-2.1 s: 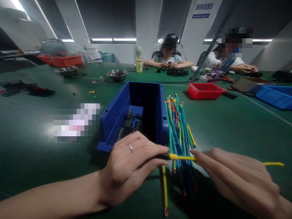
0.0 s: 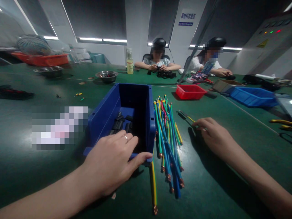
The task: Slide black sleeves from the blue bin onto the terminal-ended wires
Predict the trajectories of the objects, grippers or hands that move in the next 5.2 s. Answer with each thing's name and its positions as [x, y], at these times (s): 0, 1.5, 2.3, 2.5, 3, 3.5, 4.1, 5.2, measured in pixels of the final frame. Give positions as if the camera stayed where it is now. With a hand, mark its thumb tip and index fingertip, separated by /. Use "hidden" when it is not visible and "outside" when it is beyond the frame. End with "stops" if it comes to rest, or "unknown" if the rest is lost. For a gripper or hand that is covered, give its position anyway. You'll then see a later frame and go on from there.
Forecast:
yellow-green wire with ring terminals: [193, 121] [214, 130] [224, 132] stops
black sleeve: [183, 115] [191, 106] [199, 105] stops
yellow-green wire with ring terminals: [178, 133] [178, 133] [180, 127] [184, 125] [185, 128] [183, 131] [163, 154] [159, 173]
black sleeve: hidden hidden hidden hidden hidden hidden [143, 157] [151, 173]
left hand: [150, 152]/[134, 153] [143, 147]/[139, 155] [145, 153]/[135, 149] [144, 152]/[135, 149] [149, 150]/[140, 150] [153, 164]/[143, 161] [153, 170]/[146, 158] [163, 185]/[152, 169]
right hand: [201, 128]/[193, 124] [215, 130]/[217, 133] [180, 136]/[178, 138] [186, 133]/[184, 133] [190, 133]/[188, 131] [187, 136]/[186, 135] [163, 152]/[157, 153] [162, 178]/[158, 180]

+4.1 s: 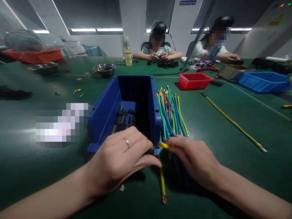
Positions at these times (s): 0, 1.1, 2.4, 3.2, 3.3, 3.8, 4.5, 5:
yellow-green wire with ring terminals: [170, 147] [166, 166] [187, 144] [194, 139] [194, 139] [188, 137] [203, 105] [205, 106]
black sleeve: [150, 150] [159, 166] [160, 142] [162, 144] [161, 144] [161, 142] [197, 100] [196, 100]
left hand: [161, 163]/[153, 151] [173, 178]/[160, 163] [150, 145]/[154, 141] [154, 148]/[157, 141] [154, 145]/[157, 141] [154, 143]/[158, 141] [159, 151]/[139, 140] [161, 154]/[145, 149]
right hand: [171, 144]/[164, 146] [172, 171]/[168, 174] [175, 144]/[172, 147] [186, 141]/[191, 160] [184, 140]/[189, 160] [180, 139]/[189, 161] [200, 107]/[197, 100] [199, 106]/[198, 103]

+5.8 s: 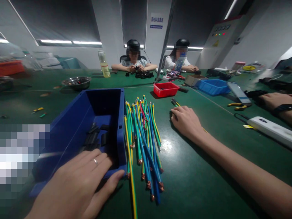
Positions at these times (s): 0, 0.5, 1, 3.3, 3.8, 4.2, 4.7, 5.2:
yellow-green wire with ring terminals: [176, 106] [175, 105] [179, 105] [212, 121] stops
black sleeve: [173, 102] [173, 102] [175, 101] [187, 101] stops
yellow-green wire with ring terminals: [156, 123] [156, 123] [156, 123] [156, 122] [160, 126] [161, 129] [171, 117] [170, 114]
left hand: [118, 175]/[114, 168] [120, 174]/[117, 168] [112, 169]/[115, 167] unknown
right hand: [173, 113]/[171, 111] [171, 113]/[173, 108] [172, 111]/[174, 108] [154, 129]/[148, 115] [159, 124]/[155, 114] [158, 127]/[155, 121] [175, 122]/[166, 115] [170, 117]/[169, 116]

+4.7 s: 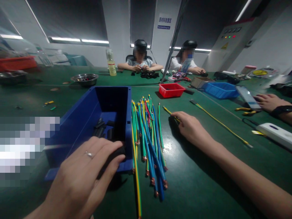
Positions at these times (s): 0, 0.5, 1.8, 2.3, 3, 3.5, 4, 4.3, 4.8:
yellow-green wire with ring terminals: [176, 118] [176, 114] [188, 152] [193, 146] [186, 147] [182, 146] [165, 150] [164, 146] [171, 124]
black sleeve: [118, 151] [116, 152] [129, 165] [140, 155] [141, 158] [143, 158] [136, 159] [141, 151] [158, 116]
left hand: [118, 159]/[123, 147] [117, 160]/[123, 146] [128, 171]/[136, 154] [122, 160]/[125, 150] [124, 163]/[129, 155] [120, 163]/[127, 157] [117, 161]/[122, 165] [117, 159]/[120, 153] [122, 158]/[117, 151]
right hand: [179, 123]/[170, 116] [175, 118]/[174, 116] unknown

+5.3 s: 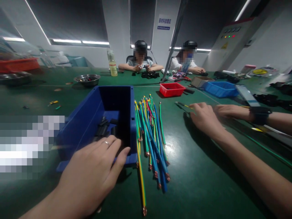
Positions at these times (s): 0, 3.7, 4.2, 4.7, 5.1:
yellow-green wire with ring terminals: [192, 108] [217, 122] [212, 115] [213, 118] [213, 118]
black sleeve: [181, 104] [188, 105] [190, 105] stops
yellow wire with ring terminal: hidden hidden hidden [233, 104] [184, 143]
right hand: [191, 112]/[189, 107] [226, 118]/[227, 121] [208, 115]/[207, 115] [213, 106]/[210, 106] [168, 110]/[170, 101]

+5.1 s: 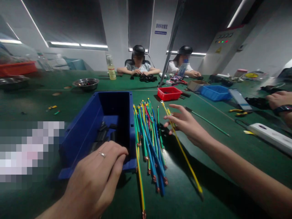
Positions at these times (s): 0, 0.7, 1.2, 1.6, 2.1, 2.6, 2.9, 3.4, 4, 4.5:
yellow wire with ring terminal: [181, 148] [147, 120] stops
thick green wire with lug: [159, 129] [159, 129] [166, 125] [171, 121] [173, 148] [179, 149] [178, 158] [175, 146] [174, 148] [170, 151]
wide black sleeve: hidden hidden [111, 147] [115, 151] [115, 158] [120, 166] [131, 161] [144, 155] [143, 158] [142, 158]
left hand: [122, 159]/[128, 157] [115, 149]/[115, 149] [113, 151]/[114, 142] [121, 151]/[121, 145] [125, 159]/[122, 152] [133, 167]/[128, 160] [140, 186]/[139, 171] [128, 159]/[130, 156] [132, 169]/[129, 153] [121, 166]/[128, 164]
right hand: [166, 116]/[167, 107] [162, 127]/[159, 118] [169, 129]/[168, 127] [173, 125]/[170, 123] [175, 154]/[159, 147] [177, 164]/[158, 155] [157, 178]/[145, 168] [167, 154]/[156, 147] [168, 156]/[154, 149] [166, 154]/[158, 147]

